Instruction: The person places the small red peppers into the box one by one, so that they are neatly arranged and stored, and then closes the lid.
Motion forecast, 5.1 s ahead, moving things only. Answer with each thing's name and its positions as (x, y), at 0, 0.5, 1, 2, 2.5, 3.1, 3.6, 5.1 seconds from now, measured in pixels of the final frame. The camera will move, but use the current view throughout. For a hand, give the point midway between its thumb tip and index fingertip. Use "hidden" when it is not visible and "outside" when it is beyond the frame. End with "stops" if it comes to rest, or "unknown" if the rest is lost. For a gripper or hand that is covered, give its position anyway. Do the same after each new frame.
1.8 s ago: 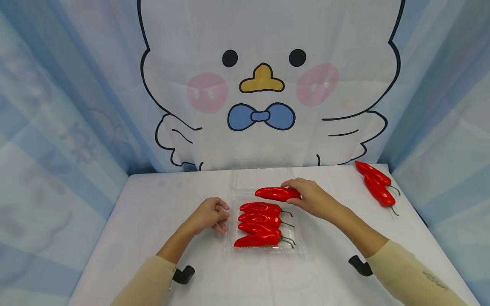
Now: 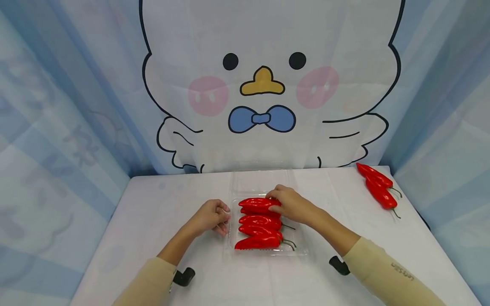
right hand: (269, 205) (268, 206) (267, 206) (283, 198) (314, 186) (355, 178) (374, 181) (382, 193)

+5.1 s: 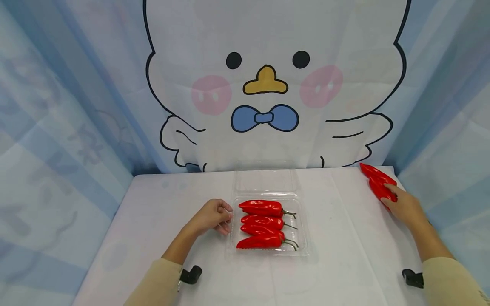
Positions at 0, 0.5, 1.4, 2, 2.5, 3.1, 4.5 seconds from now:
red chili pepper: (383, 193) (384, 193) (381, 193) (370, 190) (349, 188) (326, 188) (274, 203)
right hand: (385, 194) (386, 194) (384, 195) (372, 192) (351, 191) (330, 190) (280, 205)

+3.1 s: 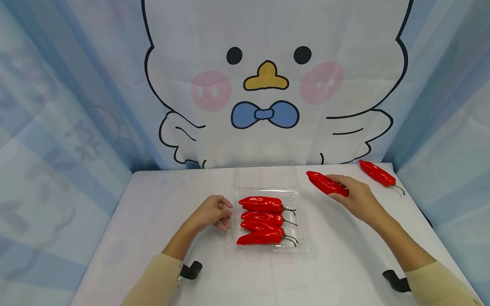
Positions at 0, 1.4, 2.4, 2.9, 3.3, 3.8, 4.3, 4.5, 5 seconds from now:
red chili pepper: (328, 184) (275, 200) (264, 210) (261, 211) stops
right hand: (329, 187) (280, 202) (267, 211) stops

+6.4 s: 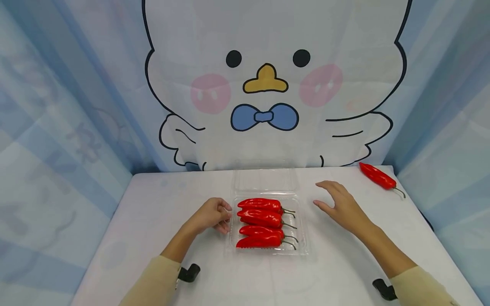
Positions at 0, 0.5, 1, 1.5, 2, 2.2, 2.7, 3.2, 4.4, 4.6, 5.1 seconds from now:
red chili pepper: (378, 176) (378, 176) (378, 176) (378, 176) (377, 176) (377, 176) (377, 176) (377, 177) (371, 178) (367, 179) (357, 181)
right hand: (316, 194) (334, 185) (355, 179) (373, 178) (379, 179) (379, 180) (379, 179) (379, 181) (374, 183) (371, 184) (360, 186)

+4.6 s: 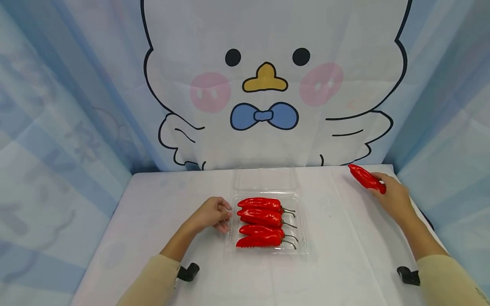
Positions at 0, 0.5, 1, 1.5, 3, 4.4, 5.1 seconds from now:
red chili pepper: (367, 178) (356, 181) (343, 181) (327, 185) (278, 208) (259, 226) (261, 227)
right hand: (371, 183) (360, 185) (349, 185) (332, 188) (282, 211) (265, 230) (269, 226)

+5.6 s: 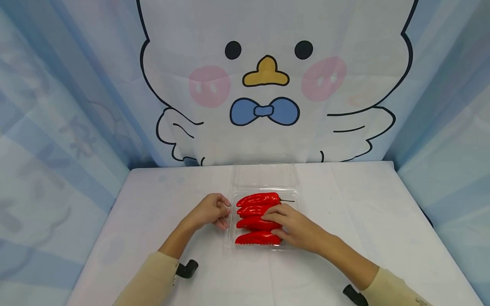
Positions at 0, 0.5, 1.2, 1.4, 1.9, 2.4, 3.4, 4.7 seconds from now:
right hand: (269, 226) (271, 225) (271, 226) (273, 224) (279, 210) (287, 190) (301, 162) (294, 163)

